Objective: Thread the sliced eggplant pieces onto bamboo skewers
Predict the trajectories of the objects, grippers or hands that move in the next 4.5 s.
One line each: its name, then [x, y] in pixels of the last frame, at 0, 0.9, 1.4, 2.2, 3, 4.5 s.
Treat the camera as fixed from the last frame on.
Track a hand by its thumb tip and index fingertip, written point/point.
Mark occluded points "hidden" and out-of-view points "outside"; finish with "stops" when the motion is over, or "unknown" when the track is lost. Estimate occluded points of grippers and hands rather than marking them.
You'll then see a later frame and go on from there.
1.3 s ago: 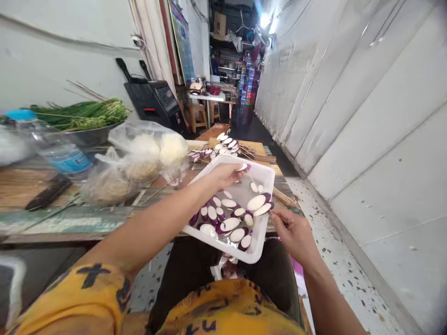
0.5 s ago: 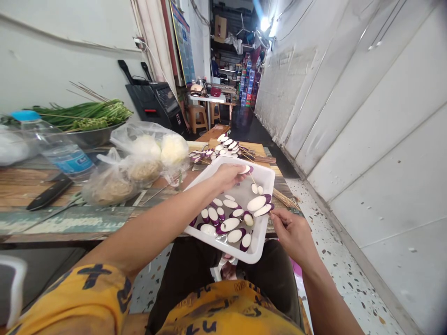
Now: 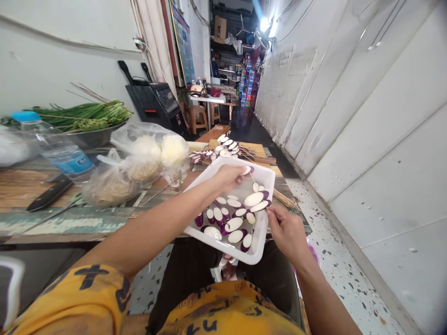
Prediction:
bamboo skewer with eggplant slices: [257, 201] [271, 182] [272, 187] [263, 204] [260, 200] [218, 142]
eggplant slice: [247, 170] [266, 169] [267, 176] [255, 194] [254, 189] hidden
left hand: [249, 170]/[251, 172] [234, 176]/[238, 174] [234, 209]/[237, 203] [244, 169]/[247, 169] [249, 172]/[252, 173] [237, 222]/[238, 222]
right hand: [269, 211]/[263, 215] [281, 194]/[276, 192] [283, 201]/[278, 198] [276, 217]/[269, 215] [273, 215]/[266, 215] [217, 145]/[221, 148]

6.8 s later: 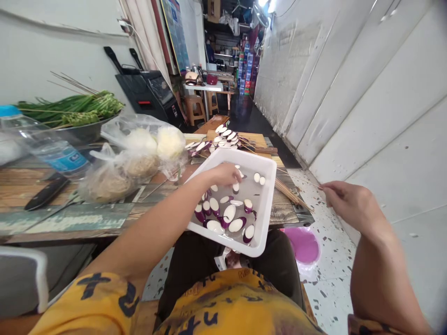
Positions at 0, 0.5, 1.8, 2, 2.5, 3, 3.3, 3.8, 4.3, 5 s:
bamboo skewer: [318, 185] [284, 196] [270, 196] [264, 197] [262, 192] [262, 193] [263, 195] [268, 202] [270, 192] [273, 183]
eggplant slice: hidden hidden hidden [242, 170] [244, 168] [246, 167] [247, 169] [256, 180] [261, 175] [265, 180]
left hand: [234, 184]/[241, 184] [251, 157]/[253, 166] [246, 195]/[241, 195] [248, 172]/[245, 176] [244, 166]/[246, 165] [245, 167]/[247, 166] [248, 168]/[250, 168] [258, 177]/[260, 176] [262, 170]/[265, 170] [257, 185]/[255, 191]
right hand: [321, 190]/[315, 190] [298, 212]/[291, 202] [275, 205]/[269, 197] [271, 207]/[265, 199] [271, 208]/[263, 198] [271, 207]/[262, 197] [270, 207]/[261, 199] [269, 197]/[260, 191] [271, 194]/[264, 191] [275, 188]/[268, 189]

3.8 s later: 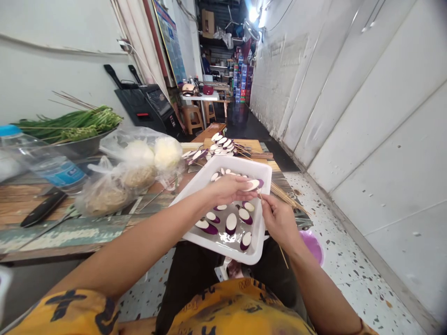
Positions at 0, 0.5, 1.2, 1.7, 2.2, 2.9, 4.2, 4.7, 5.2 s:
bamboo skewer: [265, 207] [266, 197] [268, 188] [266, 197] [261, 205] [261, 206] [266, 184] [269, 193] [263, 206]
eggplant slice: [252, 185] [256, 181] [260, 185] [260, 195] [257, 208] [258, 208] [262, 185] [264, 194] [260, 210]
eggplant slice: hidden hidden hidden [237, 179] [236, 169] [237, 168] [259, 175] [260, 183] [254, 199]
left hand: [253, 182]/[256, 181] [256, 175]/[260, 175] [253, 190]/[252, 196] [244, 181]/[242, 178] [237, 167]/[237, 166] [239, 166]/[236, 165] [244, 180]/[243, 186] [243, 196]/[239, 193] [235, 168]/[234, 165]
right hand: [264, 202]/[256, 196] [267, 199]/[260, 196] [271, 193]/[264, 194] [271, 204]/[264, 206] [269, 213]/[261, 218] [270, 214]/[262, 218] [272, 192]/[266, 195] [275, 203]/[269, 205] [272, 216]/[264, 219]

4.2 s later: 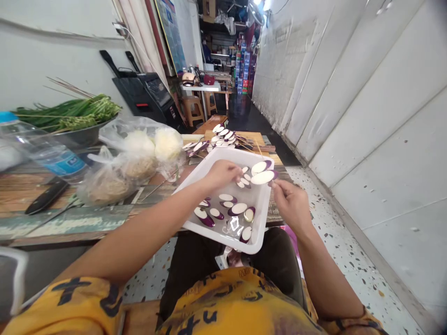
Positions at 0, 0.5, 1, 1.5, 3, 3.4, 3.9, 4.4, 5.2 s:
bamboo skewer: [268, 177] [270, 186] [264, 199] [262, 197] [260, 196] [258, 193] [254, 178] [256, 175] [271, 180]
eggplant slice: [263, 177] [265, 187] [261, 202] [260, 201] [257, 202] [254, 198] [250, 182] [251, 178] [268, 181]
eggplant slice: [261, 167] [262, 175] [256, 191] [254, 190] [252, 190] [250, 187] [246, 171] [248, 168] [264, 171]
eggplant slice: hidden hidden [237, 160] [237, 160] [241, 160] [241, 161] [241, 158] [243, 159] [261, 160]
left hand: [245, 172]/[244, 179] [244, 188]/[240, 185] [237, 160]/[235, 157] [237, 159]/[237, 157] [242, 159]/[243, 157] [242, 159]/[244, 158] [243, 159]/[245, 155] [242, 153]/[246, 154] [249, 209]/[248, 205]
right hand: [274, 185]/[267, 187] [277, 196]/[270, 197] [273, 208]/[265, 211] [271, 207]/[264, 213] [269, 209]/[265, 218] [266, 206]/[263, 215] [261, 188]/[258, 196] [263, 184]/[257, 186] [279, 191]/[272, 190]

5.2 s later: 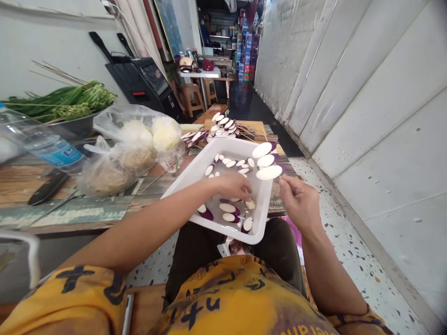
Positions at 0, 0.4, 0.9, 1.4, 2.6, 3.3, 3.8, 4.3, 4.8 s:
bamboo skewer: [274, 170] [272, 172] [275, 174] [274, 174] [262, 192] [262, 193] [262, 193] [260, 191] [261, 182]
eggplant slice: [270, 172] [268, 175] [273, 176] [273, 177] [263, 198] [264, 199] [262, 199] [259, 197] [260, 188]
eggplant slice: [266, 161] [265, 163] [268, 165] [268, 165] [257, 187] [258, 188] [256, 188] [254, 185] [256, 175]
eggplant slice: [263, 150] [261, 152] [265, 154] [265, 155] [251, 178] [251, 179] [251, 177] [250, 173] [251, 164]
left hand: [250, 200]/[249, 197] [233, 217]/[228, 214] [229, 206]/[228, 209] [218, 227]/[220, 219] [243, 153]/[245, 156] [241, 153]/[244, 155] [246, 153]/[249, 158] [249, 154]/[250, 160] [253, 147]/[252, 156]
right hand: [282, 182]/[274, 181] [280, 183]/[273, 183] [283, 186]/[276, 187] [284, 187]/[277, 186] [277, 203]/[269, 205] [277, 205]/[269, 207] [275, 206]/[270, 213] [271, 205]/[265, 209] [274, 196]/[267, 196]

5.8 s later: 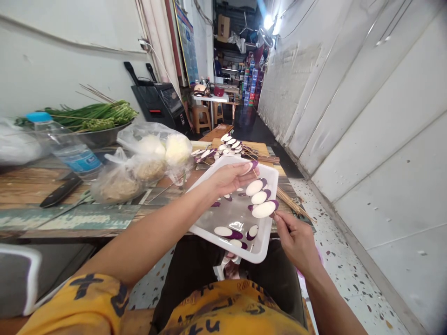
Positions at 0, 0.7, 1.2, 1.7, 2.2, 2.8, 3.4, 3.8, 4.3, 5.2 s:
bamboo skewer: [265, 203] [266, 202] [265, 198] [236, 154] [210, 143] [225, 151] stops
bamboo skewer: hidden hidden hidden hidden hidden hidden [278, 163] [279, 156] [269, 211] [266, 203]
eggplant slice: [264, 209] [264, 208] [264, 203] [244, 161] hidden hidden hidden hidden hidden hidden
eggplant slice: [260, 197] [260, 196] [260, 192] [238, 155] hidden hidden hidden hidden hidden hidden
eggplant slice: [255, 187] [256, 185] [256, 182] [234, 150] hidden hidden hidden hidden hidden hidden
eggplant slice: [249, 167] [253, 167] [253, 172] [230, 144] hidden hidden hidden hidden hidden hidden
eggplant slice: hidden hidden hidden hidden hidden hidden [247, 201] [239, 185] [244, 178] [247, 175]
left hand: [251, 166]/[254, 166] [256, 167]/[260, 165] [255, 166]/[256, 170] [258, 207]/[256, 212] [253, 220]/[249, 221] [248, 241]/[242, 243] [252, 206]/[253, 205] [249, 174]/[248, 174] [249, 177]/[251, 175] [249, 174]/[249, 171]
right hand: [276, 218]/[269, 217] [276, 217]/[268, 215] [275, 212]/[268, 211] [254, 164]/[251, 169] [221, 150]/[227, 151] [284, 188]/[285, 190] [285, 180]/[283, 183] [290, 182]/[284, 177] [281, 234]/[272, 217] [277, 219]/[268, 208]

